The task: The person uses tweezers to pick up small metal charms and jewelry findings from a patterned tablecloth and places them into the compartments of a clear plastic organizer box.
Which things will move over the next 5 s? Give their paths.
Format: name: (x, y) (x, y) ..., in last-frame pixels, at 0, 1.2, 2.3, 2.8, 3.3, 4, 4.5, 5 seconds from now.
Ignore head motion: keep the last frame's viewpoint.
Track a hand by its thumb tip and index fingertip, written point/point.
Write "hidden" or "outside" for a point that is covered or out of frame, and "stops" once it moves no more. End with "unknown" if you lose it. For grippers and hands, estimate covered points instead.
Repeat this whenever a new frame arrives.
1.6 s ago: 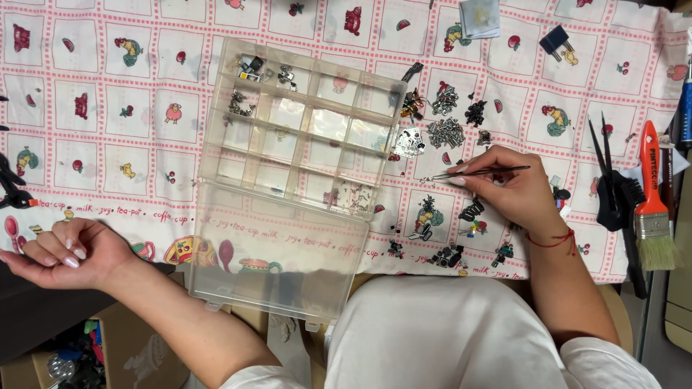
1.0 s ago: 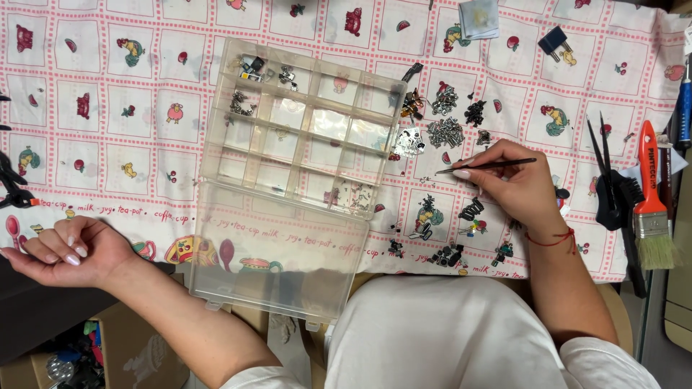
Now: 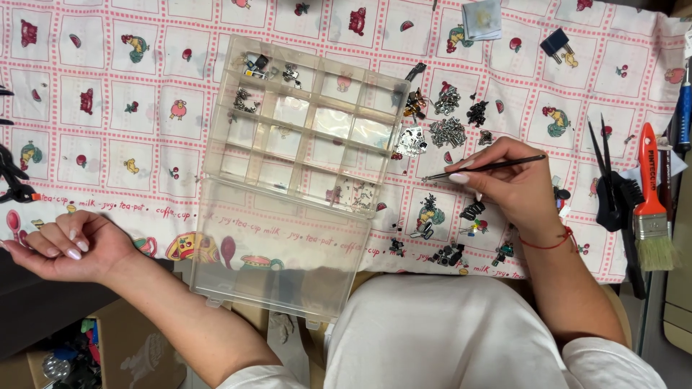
black tweezers: (484, 168) (415, 172) (415, 179) (468, 162) (512, 127) (479, 150) (475, 155) (442, 174)
right hand: (461, 178)/(476, 169) (395, 186)/(407, 176) (393, 194)/(399, 183) (444, 172)/(450, 159) (481, 134)/(486, 131) (459, 166)/(460, 156) (454, 170)/(456, 164) (420, 186)/(424, 180)

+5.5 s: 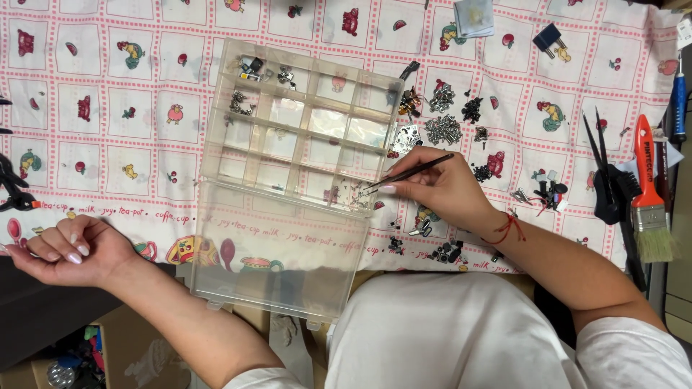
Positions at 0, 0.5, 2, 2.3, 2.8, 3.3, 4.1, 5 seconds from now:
black tweezers: (408, 173) (422, 166) (464, 155) (469, 149) (461, 159) (421, 177) (435, 164) (466, 154)
left hand: (10, 252)/(59, 263) (7, 252)/(56, 263) (11, 249)/(56, 261) (10, 251)/(56, 261) (7, 251)/(19, 240) (10, 248)/(57, 261) stops
right hand: (389, 187)/(391, 177) (398, 187)/(403, 172) (444, 167)/(444, 163) (449, 160)/(448, 156) (434, 169)/(438, 163) (398, 186)/(399, 181) (416, 180)/(413, 170) (444, 170)/(448, 162)

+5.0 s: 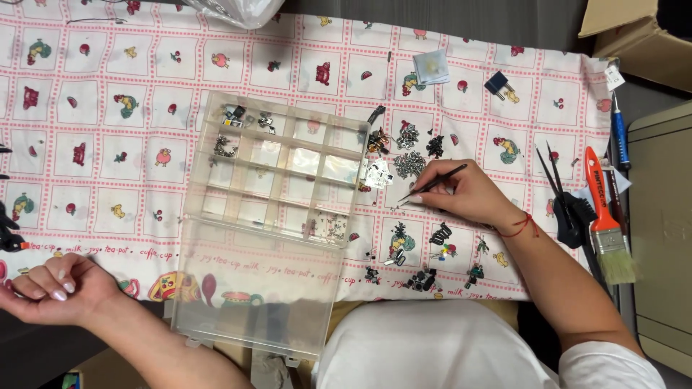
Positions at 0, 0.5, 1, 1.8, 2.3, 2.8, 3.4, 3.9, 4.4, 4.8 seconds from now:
black tweezers: (431, 184) (430, 187) (431, 183) (432, 179) (414, 189) (374, 197) (430, 169) (443, 157) (441, 152) (426, 176)
left hand: (0, 283)/(44, 298) outside/(43, 296) outside/(33, 291) outside/(23, 285) outside/(9, 278) (1, 282)/(10, 279) outside/(32, 288) (0, 280)/(23, 284) outside/(41, 297) outside/(40, 295)
right hand: (413, 200)/(415, 192) (414, 201)/(415, 197) (415, 196)/(416, 190) (416, 193)/(418, 186) (397, 205)/(397, 195) (356, 215)/(357, 205) (411, 185)/(413, 173) (425, 169)/(430, 159) (423, 170)/(426, 158) (418, 189)/(412, 183)

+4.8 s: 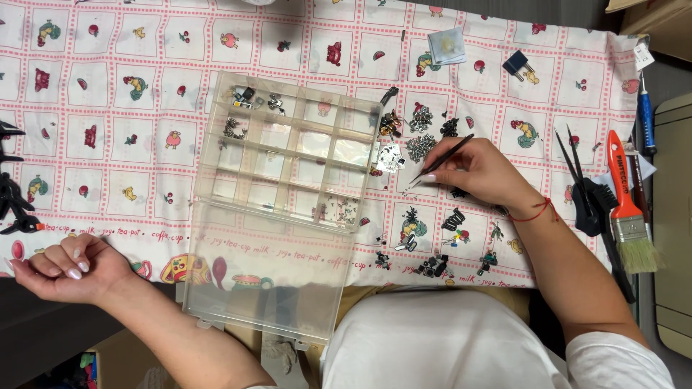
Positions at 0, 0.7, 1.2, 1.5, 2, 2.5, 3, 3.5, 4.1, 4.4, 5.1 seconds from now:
black tweezers: (439, 162) (442, 164) (404, 175) (380, 182) (384, 185) (391, 181) (423, 164) (440, 157) (415, 194) (414, 194) (400, 191)
left hand: (16, 262)/(55, 277) (15, 262)/(59, 278) (15, 261)/(44, 270) (17, 262)/(35, 266) (15, 260)/(39, 268) (17, 263)/(30, 264) (16, 261)/(46, 271) (15, 262)/(57, 278) (16, 264)/(30, 261) (16, 263)/(22, 257) (16, 262)/(55, 278)
right hand: (431, 175)/(425, 169) (432, 174)/(428, 171) (390, 191)/(389, 183) (369, 198)/(366, 190) (374, 202)/(367, 194) (375, 200)/(372, 189) (406, 182)/(406, 172) (435, 170)/(425, 166) (407, 207)/(398, 201) (405, 205)/(397, 202) (386, 204)/(383, 199)

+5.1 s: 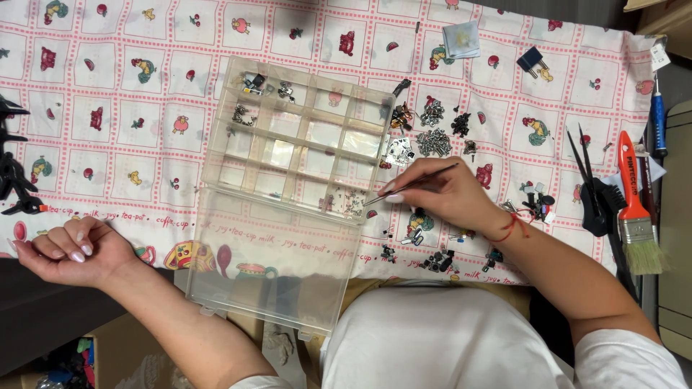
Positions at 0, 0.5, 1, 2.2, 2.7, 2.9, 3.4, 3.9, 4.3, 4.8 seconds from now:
black tweezers: (411, 184) (397, 180) (469, 139) (452, 159) (401, 173) (397, 175) (453, 154) (457, 165) stops
left hand: (20, 243)/(59, 261) (19, 243)/(41, 249) (18, 241)/(55, 259) (20, 242)/(61, 260) (19, 241)/(49, 255) (20, 240)/(42, 250) (19, 242)/(32, 242) (19, 241)/(60, 259) stops
right hand: (396, 197)/(393, 191) (387, 193)/(376, 182) (445, 152)/(446, 148) (423, 170)/(439, 171) (375, 186)/(392, 182) (371, 187)/(385, 184) (423, 169)/(435, 164) (435, 180)/(450, 177) stops

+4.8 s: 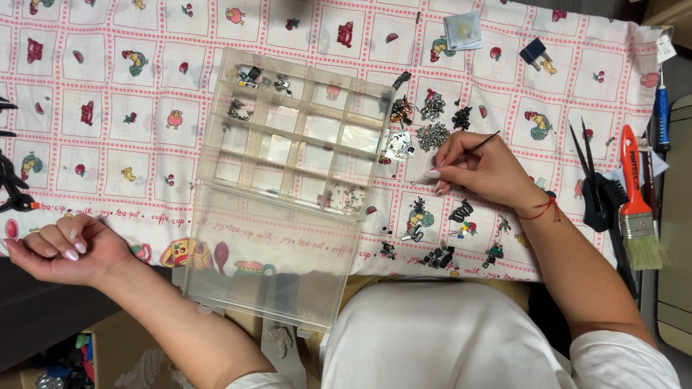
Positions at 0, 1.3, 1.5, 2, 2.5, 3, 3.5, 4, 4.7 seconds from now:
black tweezers: (460, 158) (441, 152) (452, 159) (449, 161) (449, 158) (394, 169) (449, 142) (452, 157) (452, 159)
left hand: (10, 240)/(49, 257) (11, 243)/(33, 247) (11, 239)/(49, 256) stops
right hand: (438, 173)/(451, 170) (411, 165)/(424, 162) (425, 169)/(439, 168) (423, 173)/(435, 171) (420, 173)/(433, 170) (370, 185)/(386, 180) (415, 154)/(435, 152) (430, 173)/(438, 167) (429, 173)/(438, 169)

